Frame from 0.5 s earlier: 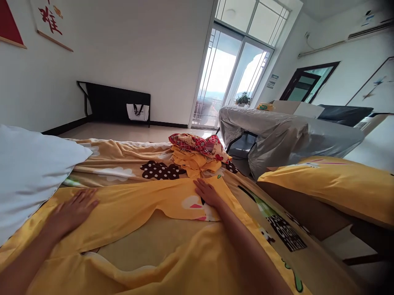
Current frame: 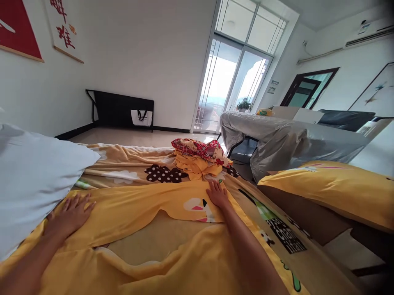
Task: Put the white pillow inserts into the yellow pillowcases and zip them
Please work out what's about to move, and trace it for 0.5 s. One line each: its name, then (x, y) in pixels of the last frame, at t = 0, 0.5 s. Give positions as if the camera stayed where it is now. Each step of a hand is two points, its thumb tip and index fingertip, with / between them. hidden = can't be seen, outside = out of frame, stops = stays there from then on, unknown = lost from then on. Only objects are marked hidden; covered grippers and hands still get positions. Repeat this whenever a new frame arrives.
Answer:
right hand: (208, 189)/(210, 182) (228, 227)/(221, 215)

